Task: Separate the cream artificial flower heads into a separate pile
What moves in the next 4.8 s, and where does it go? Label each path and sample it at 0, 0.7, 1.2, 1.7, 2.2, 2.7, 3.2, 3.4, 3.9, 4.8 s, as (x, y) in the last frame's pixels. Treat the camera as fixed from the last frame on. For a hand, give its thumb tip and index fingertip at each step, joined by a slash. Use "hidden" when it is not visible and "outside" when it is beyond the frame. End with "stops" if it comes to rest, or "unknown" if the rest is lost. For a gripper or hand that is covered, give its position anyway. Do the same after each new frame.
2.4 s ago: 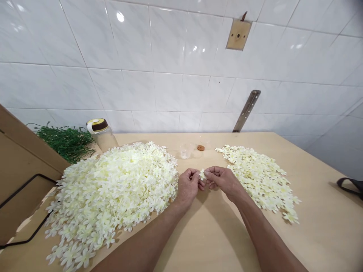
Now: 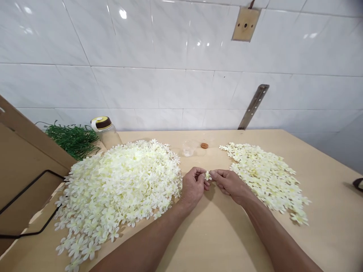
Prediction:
right hand: (210, 172)/(213, 182) (211, 172)/(215, 183) (212, 169)/(216, 182) (213, 168)/(217, 181) (213, 167)/(216, 180) (217, 163)/(215, 171) (188, 162)/(185, 158) (205, 162)/(207, 169) (208, 172)/(213, 180) (209, 168)/(212, 181)

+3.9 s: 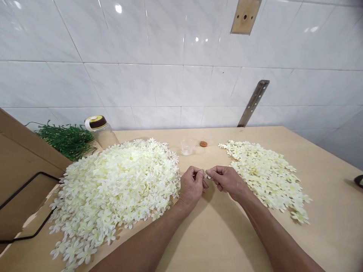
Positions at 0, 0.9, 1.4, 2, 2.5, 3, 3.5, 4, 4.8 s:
cream artificial flower head: (206, 175) (206, 170) (206, 169) (210, 168) (214, 168) (206, 174) (204, 173) (207, 175) (207, 172)
cream artificial flower head: hidden hidden hidden (203, 172) (202, 169) (201, 168) stops
left hand: (203, 171)/(203, 177) (204, 171)/(204, 173) (209, 173)/(204, 174) (204, 172)/(202, 173) (204, 169)/(203, 175) (204, 168)/(203, 172) (204, 168)/(200, 171) (200, 164)/(196, 167) (201, 164)/(197, 166)
right hand: (206, 172)/(212, 180) (208, 167)/(211, 180) (209, 167)/(211, 180) (214, 163)/(214, 174) (216, 161)/(218, 173) (207, 169)/(215, 183) (206, 172)/(210, 183) (208, 172)/(214, 183) (211, 171)/(215, 184)

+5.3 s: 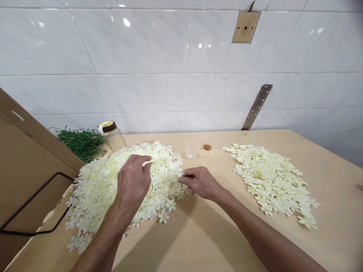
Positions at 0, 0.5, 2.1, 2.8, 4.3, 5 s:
cream artificial flower head: hidden hidden hidden hidden (239, 152) (223, 163)
left hand: (151, 162)/(153, 160) (198, 194)/(201, 197) (226, 193)/(234, 198) (228, 194)/(233, 197) (226, 187)/(230, 190) (208, 166)/(206, 170)
right hand: (180, 179)/(180, 182) (205, 165)/(205, 173) (232, 157)/(225, 161) (196, 163)/(192, 157) (239, 154)/(237, 153) (210, 170)/(209, 179)

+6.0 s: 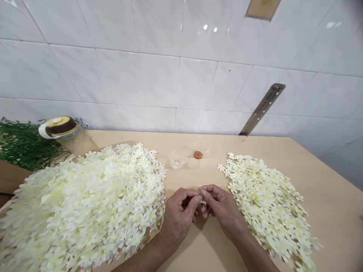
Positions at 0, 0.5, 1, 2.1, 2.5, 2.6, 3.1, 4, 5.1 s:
cream artificial flower head: (202, 200) (197, 197) (199, 193) (197, 195) (199, 197) (199, 199) (201, 199) (198, 195) (200, 199)
left hand: (199, 198)/(200, 198) (194, 191)/(195, 201) (198, 196)/(200, 199) (198, 193)/(195, 203) (198, 193)/(197, 204) (198, 193)/(197, 204) (198, 194)/(197, 206) (198, 195)/(199, 207) (197, 193)/(196, 203)
right hand: (202, 191)/(198, 194) (199, 198)/(195, 194) (202, 194)/(200, 191) (201, 196)/(200, 205) (206, 197)/(195, 194) (206, 197)/(195, 195) (200, 200)/(199, 210) (198, 198)/(192, 187) (200, 201)/(198, 209)

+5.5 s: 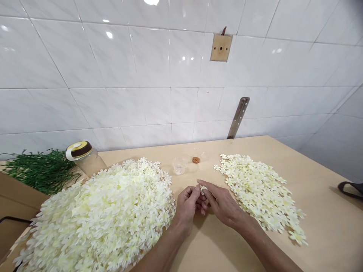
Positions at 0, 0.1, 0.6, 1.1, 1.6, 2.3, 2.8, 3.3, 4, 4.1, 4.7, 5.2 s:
cream artificial flower head: (203, 189) (203, 189) (202, 188) (203, 189) (206, 190) (203, 190) (203, 190) (209, 189) (210, 186) (210, 186) (211, 183) (207, 187)
right hand: (205, 191)/(198, 184) (205, 191)/(198, 186) (204, 191)/(199, 184) (203, 193)/(198, 185) (205, 192)/(204, 198) (207, 191)/(199, 189) (205, 189)/(200, 191) (212, 182)/(208, 190) (213, 182)/(208, 185) (213, 182)/(210, 188) (208, 186)/(206, 188) (214, 182)/(210, 188)

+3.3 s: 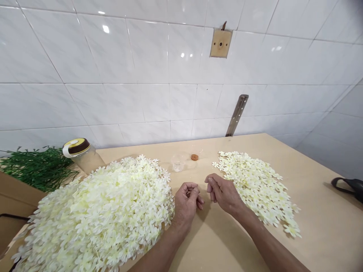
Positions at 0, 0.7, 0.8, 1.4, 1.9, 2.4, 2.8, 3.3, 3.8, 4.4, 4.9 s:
left hand: (200, 186)/(198, 188) (200, 188)/(198, 188) (199, 188)/(198, 188) (200, 187)/(198, 188) (200, 187)/(198, 188) (199, 185)/(199, 190) (203, 186)/(202, 191) stops
right hand: (210, 178)/(206, 186) (211, 179)/(206, 181) (211, 178)/(208, 184) (206, 182)/(205, 184) (212, 178)/(208, 184) (204, 188)/(203, 197) (206, 192)/(199, 179) (206, 191)/(199, 177) (205, 186)/(200, 181) (204, 187)/(198, 183) (211, 178)/(212, 189)

